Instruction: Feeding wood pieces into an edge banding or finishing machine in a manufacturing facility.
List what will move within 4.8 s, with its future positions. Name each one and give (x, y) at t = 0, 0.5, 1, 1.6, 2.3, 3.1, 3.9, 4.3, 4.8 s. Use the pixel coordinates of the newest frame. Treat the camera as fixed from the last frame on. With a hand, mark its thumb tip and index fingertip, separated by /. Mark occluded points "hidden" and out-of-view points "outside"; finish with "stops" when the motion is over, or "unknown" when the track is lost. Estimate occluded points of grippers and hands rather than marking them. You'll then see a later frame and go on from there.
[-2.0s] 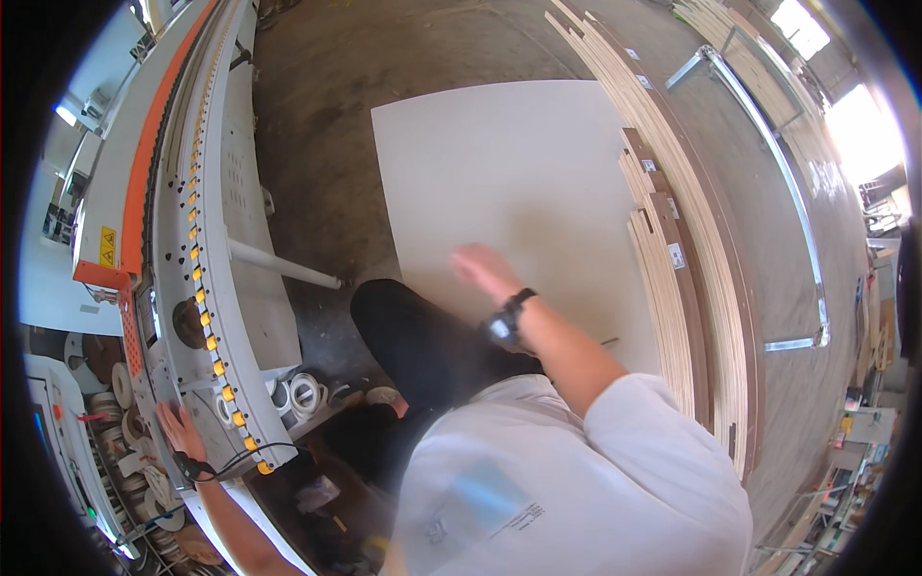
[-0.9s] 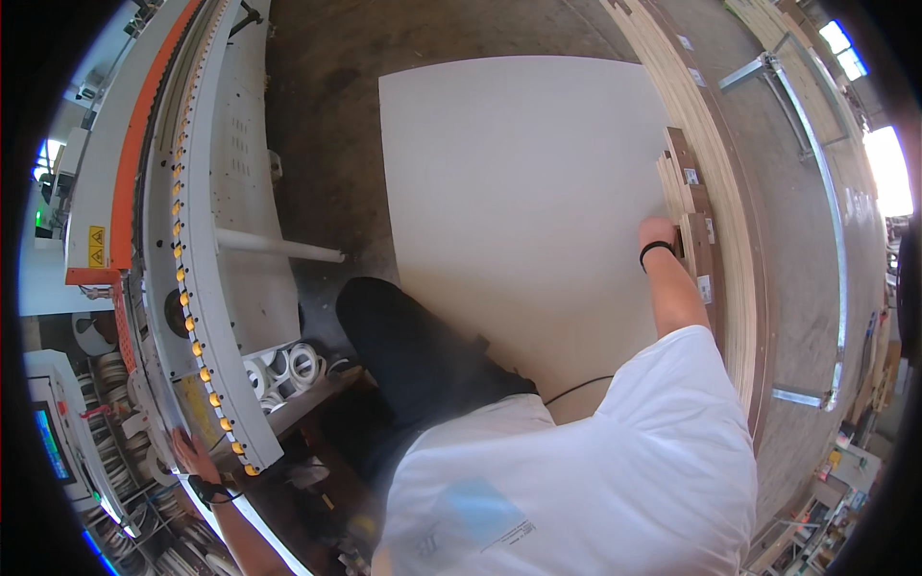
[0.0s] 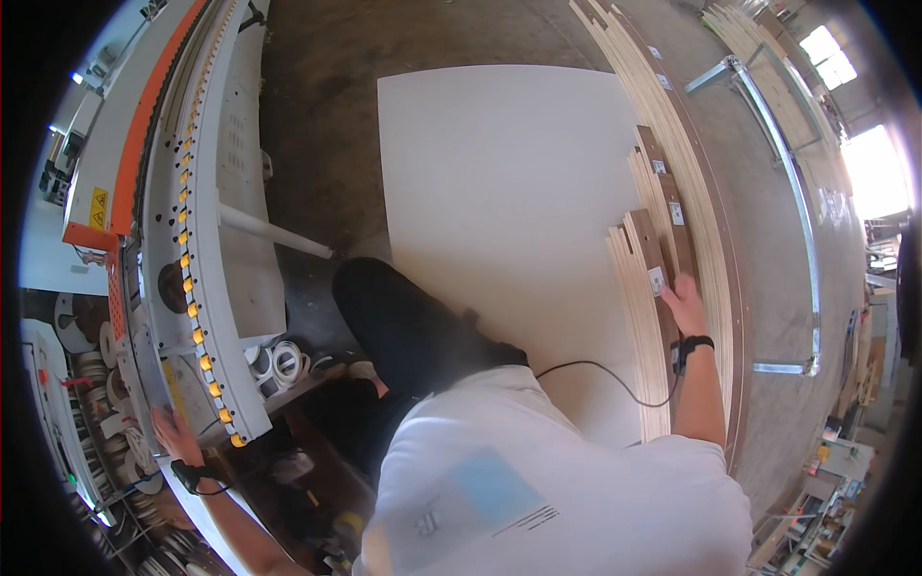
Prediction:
stack of short wood strips: (645, 314) (648, 313) (626, 301) (505, 219) (473, 203) stops
brown labeled wood strip: (663, 311) (665, 308) (640, 296) (525, 210) (496, 179) (336, 277) (171, 371) (174, 411) (165, 418)
left hand: (174, 408)/(155, 400) (174, 412)/(156, 405) (177, 418)/(161, 408) (186, 424)/(165, 415) (184, 421)/(163, 413) (254, 374)/(230, 353) (202, 445)/(179, 436) (187, 441)/(173, 436) (161, 413)/(159, 409)
right hand: (663, 285)/(678, 272) (664, 308)/(669, 317) (636, 288)/(634, 298) (497, 160)/(510, 176) (509, 231)/(542, 200) (481, 249)/(457, 216) (516, 232)/(530, 193) (527, 259)/(553, 225) (527, 258)/(554, 226)

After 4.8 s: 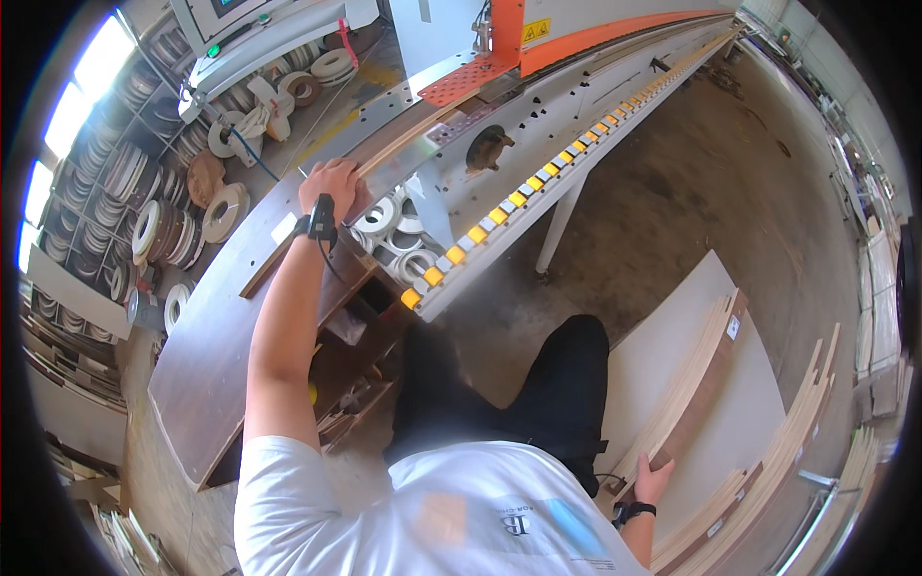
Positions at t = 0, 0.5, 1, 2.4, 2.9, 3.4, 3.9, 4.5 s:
brown labeled wood strip: (350, 176) (395, 136) (416, 119) hidden hidden hidden hidden hidden
brown labeled wood strip: (706, 399) (705, 397) (706, 406) (689, 394) (665, 379) (597, 362) (546, 344) (375, 202)
left hand: (354, 170)/(355, 164) (398, 139)/(400, 133) (379, 145)/(378, 131) (594, 424)/(603, 409) (497, 359)/(524, 323) (550, 346)/(577, 338) (475, 332)/(505, 323) (324, 254)/(321, 223)
right hand: (643, 451)/(671, 453) (642, 457)/(670, 459) (628, 465)/(659, 465) (625, 411)/(615, 406) (658, 372)/(659, 362) (578, 375)/(581, 358) (584, 352)/(598, 318) (621, 351)/(621, 341)

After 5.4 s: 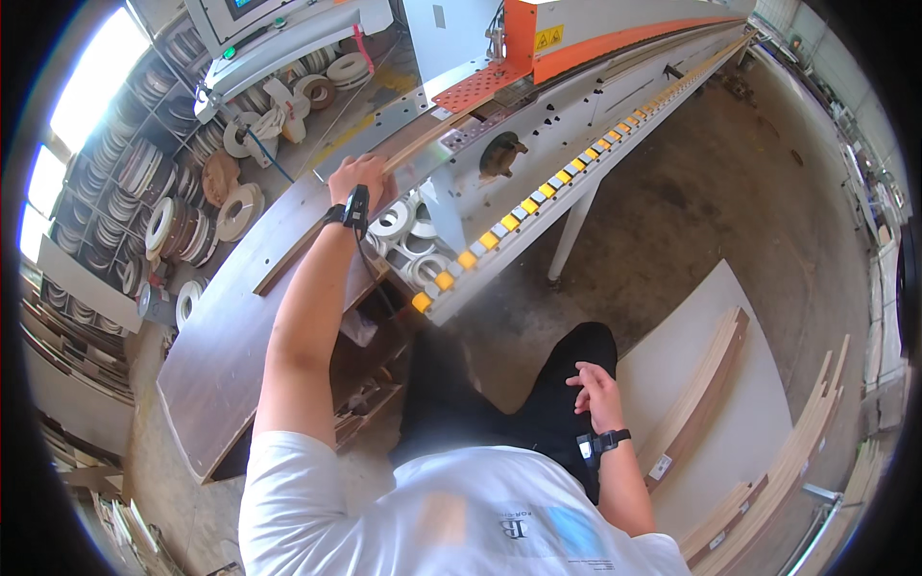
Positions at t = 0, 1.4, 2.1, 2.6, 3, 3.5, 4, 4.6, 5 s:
brown labeled wood strip: (366, 173) (458, 104) hidden hidden hidden hidden hidden hidden hidden
brown labeled wood strip: (706, 406) (706, 406) (699, 416) (697, 332) (571, 351) (500, 240) (393, 181) (386, 152) (440, 130)
left hand: (382, 169)/(386, 160) (358, 175)/(357, 172) (376, 176)/(366, 179) (481, 250)/(491, 243) (544, 340)/(574, 310) (440, 241)/(437, 220) (373, 198)/(372, 185) (384, 164)/(384, 160) (421, 139)/(420, 133)
right hand: (584, 367)/(576, 363) (584, 364)/(575, 359) (653, 444)/(680, 451) (655, 429)/(691, 418) (633, 412)/(650, 392) (615, 394)/(640, 380) (568, 404)/(580, 385) (563, 399)/(570, 378) (568, 401)/(573, 381)

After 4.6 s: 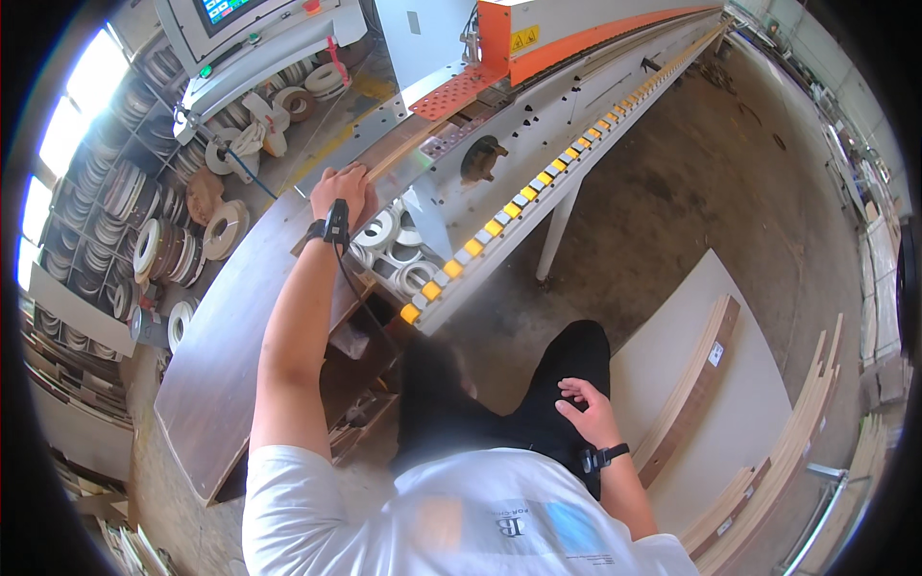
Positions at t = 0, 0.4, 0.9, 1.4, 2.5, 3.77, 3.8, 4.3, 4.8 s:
brown labeled wood strip: (367, 166) (420, 140) (430, 128) (477, 97) hidden hidden hidden hidden hidden
brown labeled wood strip: (702, 392) (702, 392) (702, 392) (694, 404) (448, 197) (364, 176) (364, 177) (370, 173) (413, 131)
left hand: (366, 177)/(366, 173) (402, 149)/(402, 142) (372, 160)/(376, 145) (379, 189)/(382, 169) (415, 229)/(416, 203) (370, 173)/(371, 164) (368, 174)/(369, 164) (372, 171)/(374, 162) (405, 145)/(403, 135)
right hand: (559, 401)/(564, 379) (563, 402)/(567, 383) (635, 415)/(653, 406) (655, 435)/(672, 442) (611, 397)/(611, 392) (565, 383)/(560, 385) (565, 383)/(560, 385) (567, 384)/(561, 389) (581, 387)/(572, 388)

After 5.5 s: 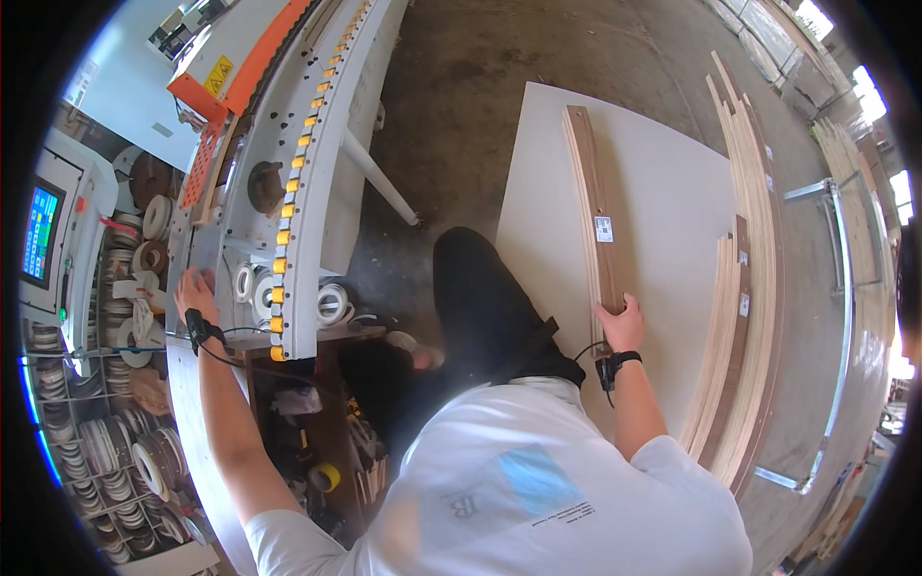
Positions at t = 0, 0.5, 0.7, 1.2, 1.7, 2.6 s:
brown labeled wood strip: (604, 228) (549, 192) (462, 217) (370, 267) (205, 291) (191, 286)
left hand: (198, 274)/(192, 264) (256, 251)/(252, 230) (369, 257)/(382, 228) (364, 280)/(366, 272) (218, 300)/(204, 288) (198, 285)/(194, 281)
right hand: (597, 303)/(627, 291) (597, 304)/(621, 283) (565, 309)/(582, 281) (564, 304)/(579, 270) (508, 321)/(502, 316) (480, 282)/(472, 278)

